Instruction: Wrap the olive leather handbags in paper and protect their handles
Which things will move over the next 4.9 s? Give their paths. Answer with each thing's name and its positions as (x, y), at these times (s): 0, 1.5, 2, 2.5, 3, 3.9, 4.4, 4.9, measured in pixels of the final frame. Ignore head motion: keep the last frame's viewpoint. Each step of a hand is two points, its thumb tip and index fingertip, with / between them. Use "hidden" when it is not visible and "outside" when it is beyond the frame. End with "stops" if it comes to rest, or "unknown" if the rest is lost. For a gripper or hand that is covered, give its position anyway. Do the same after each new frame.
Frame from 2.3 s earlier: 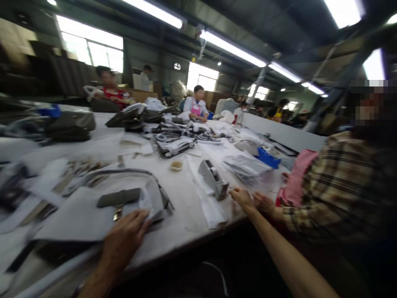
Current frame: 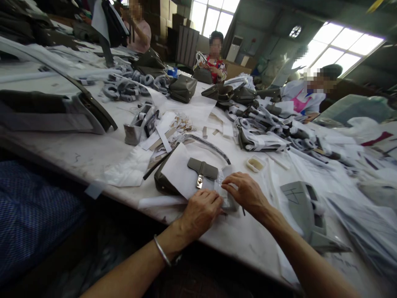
olive handbag covered in white paper: (198, 179) (203, 180) (231, 196) (228, 193) (228, 197) (234, 198) (232, 194) (234, 192)
left hand: (222, 210)/(222, 203) (180, 197)/(188, 182) (204, 218)/(217, 206) (193, 206)/(200, 198) (187, 212)/(199, 202) (188, 210)/(205, 197) (192, 200)/(202, 192) (191, 201)/(206, 190)
right hand: (223, 187)/(222, 189) (225, 202)/(215, 192) (244, 232)/(241, 210) (213, 209)/(201, 196) (212, 211)/(200, 198) (206, 205)/(201, 193) (203, 211)/(202, 190) (210, 196)/(206, 188)

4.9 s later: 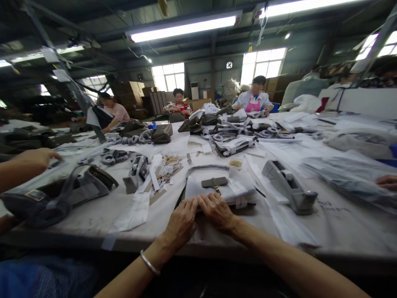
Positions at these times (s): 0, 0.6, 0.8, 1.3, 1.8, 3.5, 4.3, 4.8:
olive handbag covered in white paper: (218, 190) (211, 191) (210, 192) (211, 190) (211, 190) (203, 194) (204, 187) (201, 186)
long white paper strip: hidden hidden hidden (251, 178) (264, 185) (197, 214) (183, 201) (176, 204)
left hand: (190, 213)/(199, 199) (189, 213)/(196, 204) (188, 213)/(195, 204) (185, 212)/(195, 204) (184, 213)/(194, 203) (187, 211)/(190, 199) (173, 212)/(179, 197) (171, 213)/(173, 201)
right hand: (203, 202)/(198, 197) (218, 177)/(216, 174) (234, 165)/(235, 160) (242, 164)/(242, 162) (256, 172)/(257, 175) (191, 172)/(191, 171) unknown

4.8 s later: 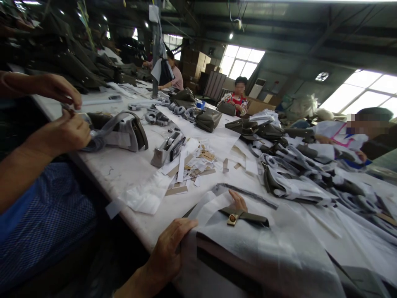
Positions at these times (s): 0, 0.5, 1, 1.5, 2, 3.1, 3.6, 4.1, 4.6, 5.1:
olive handbag covered in white paper: (247, 238) (246, 201) (248, 256) (261, 260) (261, 259) (260, 256) (260, 260) stops
long white paper strip: (196, 225) (181, 228) (211, 244) (226, 246) (225, 245) (226, 233) (227, 238) (228, 261) (219, 269) (227, 243)
left hand: (187, 235)/(198, 224) (184, 227)/(181, 206) (196, 248)/(209, 239) (212, 252)/(223, 247) (211, 256)/(224, 250) (212, 260)/(221, 252) (214, 265)/(225, 260) (215, 276)/(229, 273) (217, 269)/(227, 265) (216, 268)/(229, 265)

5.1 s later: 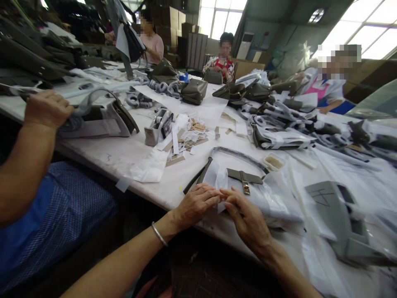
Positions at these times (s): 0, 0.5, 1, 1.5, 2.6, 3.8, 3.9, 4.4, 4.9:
piece of clear tape: hidden hidden hidden hidden hidden (378, 236) (367, 233) (326, 224) (284, 214)
left hand: (214, 203)/(223, 200) (217, 191)/(220, 200) (219, 203)/(219, 202) (212, 201)/(219, 203) (222, 205)/(226, 200) (219, 206)/(228, 199) (220, 207)/(227, 199) (221, 209)/(227, 199) (222, 209)/(227, 199)
right hand: (228, 206)/(224, 209) (230, 206)/(224, 205) (230, 221)/(223, 222) (225, 195)/(222, 201) (222, 186)/(224, 190) (385, 230)/(389, 231) unknown

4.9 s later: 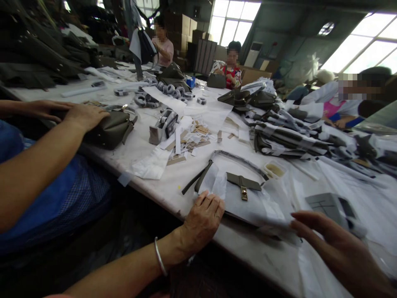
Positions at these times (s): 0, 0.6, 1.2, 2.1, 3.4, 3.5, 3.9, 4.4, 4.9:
piece of clear tape: (282, 221) (216, 185) (213, 184) (221, 183) (221, 183) (221, 183) (221, 183) (221, 183) hidden
left hand: (220, 211)/(226, 202) (221, 212)/(226, 201) (221, 212)/(225, 201) (221, 209)/(225, 202) (227, 209)/(234, 204) (227, 210)/(234, 203) (226, 210)/(233, 203) (226, 210)/(233, 203) (225, 206)/(233, 200)
right hand: (282, 219)/(283, 213) (223, 188)/(219, 189) (216, 188)/(217, 184) (260, 203)/(259, 202) (257, 200)/(254, 202) (256, 196)/(253, 198) (243, 193)/(243, 181) (247, 200)/(240, 187) (294, 242)/(285, 236)

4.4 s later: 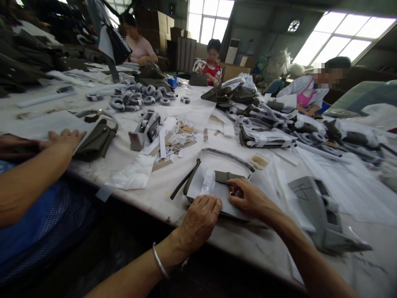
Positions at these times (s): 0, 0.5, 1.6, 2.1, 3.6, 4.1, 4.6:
olive handbag covered in white paper: (230, 192) (233, 191) (235, 212) (232, 207) stops
long white paper strip: (208, 183) (209, 183) (213, 215) (214, 210) stops
left hand: (214, 210)/(221, 202) (212, 207)/(219, 199) (198, 215)/(198, 184) (174, 165)/(176, 163) (170, 148)/(174, 150) (179, 151)/(176, 150) (196, 159)/(196, 157)
right hand: (234, 196)/(227, 184) (278, 231)/(270, 225) (248, 221)/(239, 224) (209, 181)/(206, 180) (209, 180)/(206, 181) (209, 180)/(206, 181) (217, 171)/(214, 167)

